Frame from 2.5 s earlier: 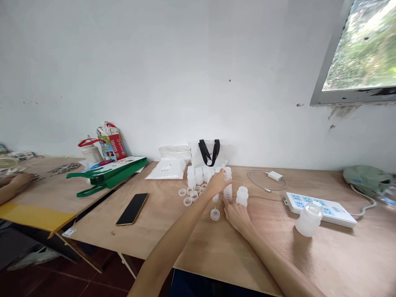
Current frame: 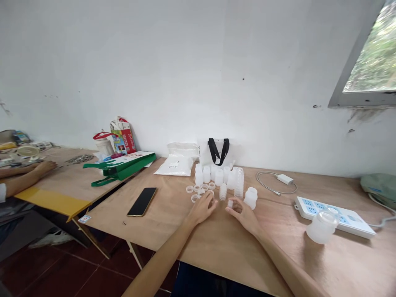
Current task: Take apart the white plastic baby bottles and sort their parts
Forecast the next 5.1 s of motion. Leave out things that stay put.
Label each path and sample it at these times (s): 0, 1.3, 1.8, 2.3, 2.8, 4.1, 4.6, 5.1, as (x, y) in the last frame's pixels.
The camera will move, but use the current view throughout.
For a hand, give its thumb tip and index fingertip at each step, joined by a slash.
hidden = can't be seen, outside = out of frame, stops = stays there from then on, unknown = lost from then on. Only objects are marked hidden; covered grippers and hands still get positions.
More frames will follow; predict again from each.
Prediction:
white screw collar ring: (230, 204) (232, 202) (232, 201) (232, 201) (232, 201) (229, 201) (204, 192) (200, 192)
clear silicone nipple: (212, 200) (222, 181) (223, 182) (223, 181) (224, 182) stops
left hand: (217, 202)/(216, 204) (225, 181)/(225, 182) (225, 183)/(227, 178) (225, 183)/(227, 179) (225, 184)/(228, 180) (231, 204)/(230, 197) (212, 190)/(211, 184) (205, 193)/(203, 185)
right hand: (227, 208)/(228, 202) (230, 205)/(230, 200) (230, 204)/(230, 200) (229, 204)/(230, 200) (229, 204)/(230, 200) (229, 205)/(233, 201) (227, 210)/(224, 207) (252, 197)/(250, 192)

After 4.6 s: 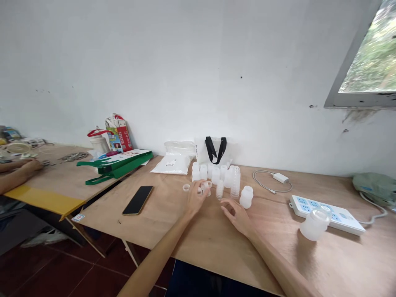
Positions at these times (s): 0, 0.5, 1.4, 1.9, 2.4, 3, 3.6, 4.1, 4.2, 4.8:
white baby bottle body: (246, 196) (246, 197) (248, 182) (240, 178) stops
white baby bottle body: (313, 227) (313, 227) (313, 227) (313, 227) (313, 227) (236, 216) (225, 210) (229, 209) stops
clear bottle cap: (322, 214) (322, 214) (322, 214) (322, 214) (272, 212) (225, 210) (216, 203) stops
left hand: (208, 189)/(207, 183) (201, 192)/(200, 184) (205, 195)/(208, 190) (205, 196)/(208, 191) (207, 198)/(210, 194) (230, 208)/(231, 207) (220, 198)/(216, 207) (224, 203)/(220, 204) (224, 201)/(217, 208) (223, 202)/(219, 205)
right hand: (223, 208)/(220, 205) (247, 196)/(245, 190) (247, 184)/(251, 177) (244, 182)/(245, 178) (308, 206)/(345, 196) (231, 218)/(231, 214) (222, 211)/(223, 206) stops

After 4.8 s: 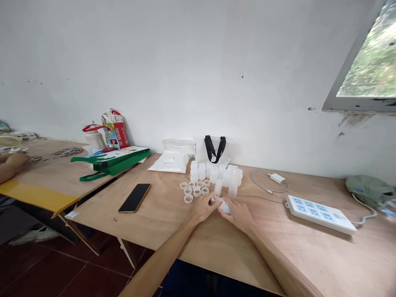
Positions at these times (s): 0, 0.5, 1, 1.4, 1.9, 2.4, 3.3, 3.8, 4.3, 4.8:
white baby bottle body: (226, 208) (230, 210) (228, 203) (237, 197) (241, 195) (245, 197) (245, 200) (237, 209) (231, 208) (233, 203)
clear bottle cap: (216, 200) (216, 204) (213, 195) (213, 176) (233, 161) (236, 168) (237, 171) stops
white screw collar ring: hidden hidden (223, 198) (234, 192) (238, 190) (242, 189) (245, 190) (233, 197) (224, 203) (226, 199)
left hand: (221, 201)/(216, 204) (223, 205)/(220, 208) (214, 191)/(215, 195) (217, 178)/(213, 173) (236, 163)/(234, 158) (239, 171)/(238, 166) (243, 174)/(240, 165) (235, 197)/(235, 190) (231, 204)/(224, 206) (227, 200)/(226, 202)
right hand: (221, 210)/(222, 204) (223, 215)/(219, 207) (225, 205)/(224, 197) (232, 197)/(235, 191) (236, 194)/(239, 191) (240, 192)/(242, 189) (244, 190)/(243, 189) (229, 204)/(231, 196) (228, 211)/(229, 205) (227, 206)/(231, 202)

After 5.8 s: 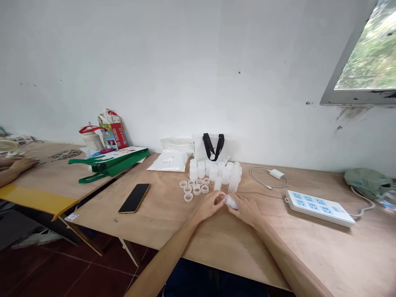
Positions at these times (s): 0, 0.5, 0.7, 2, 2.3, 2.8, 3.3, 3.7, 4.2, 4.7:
white baby bottle body: (232, 202) (234, 201) (236, 197) (238, 195) (237, 194) (237, 195) (238, 195) (237, 194) (237, 195) (235, 199)
white screw collar ring: (225, 198) (220, 194) (211, 193) (214, 174) (213, 171) (214, 176) (214, 176) (214, 178) (214, 179) (218, 189)
clear silicone nipple: hidden (221, 193) (212, 191) (217, 174) (217, 172) (218, 177) stops
left hand: (225, 201)/(227, 198) (223, 192)/(223, 193) (219, 194)/(216, 194) (217, 173)/(218, 173) (218, 168)/(219, 170) (220, 175)/(221, 176) (219, 173)/(220, 174) (220, 176)/(220, 177) (220, 179)/(220, 176) (223, 189)/(223, 183)
right hand: (230, 205)/(229, 200) (228, 204)/(228, 197) (230, 199)/(231, 194) (232, 196)/(234, 191) (232, 196)/(234, 190) (232, 196)/(233, 191) (232, 196)/(234, 190) (232, 196)/(234, 191) (232, 197)/(233, 190) (227, 202)/(229, 193)

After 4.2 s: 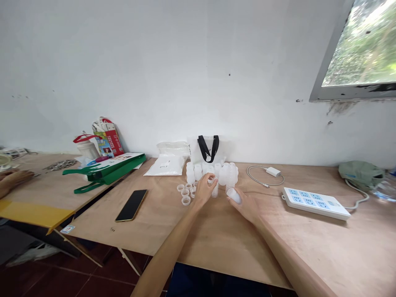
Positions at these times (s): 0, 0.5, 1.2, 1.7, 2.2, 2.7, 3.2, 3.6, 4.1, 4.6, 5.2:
white baby bottle body: (234, 196) (232, 200) (229, 198) (239, 185) (245, 175) (240, 173) stops
white screw collar ring: (211, 181) (215, 191) (206, 192) (191, 191) (190, 192) (190, 192) (189, 193) (189, 192) (194, 195) (197, 193) (201, 192)
left hand: (216, 180)/(216, 178) (220, 190)/(219, 184) (209, 188)/(208, 193) (194, 191)/(196, 183) (195, 189)/(196, 186) (190, 186)/(190, 184) (195, 191)/(194, 187) (197, 194)/(195, 187) (200, 200)/(200, 192) (198, 197)/(199, 192) (198, 194)/(199, 188)

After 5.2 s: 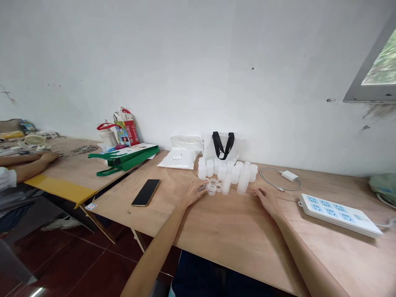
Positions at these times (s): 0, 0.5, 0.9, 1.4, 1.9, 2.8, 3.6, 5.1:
left hand: (209, 189)/(210, 183) (212, 190)/(214, 183) (211, 192)/(214, 185) (212, 193)/(216, 186) (214, 196)/(217, 189) (213, 191)/(216, 184) (212, 191)/(214, 183) (201, 181)/(203, 179)

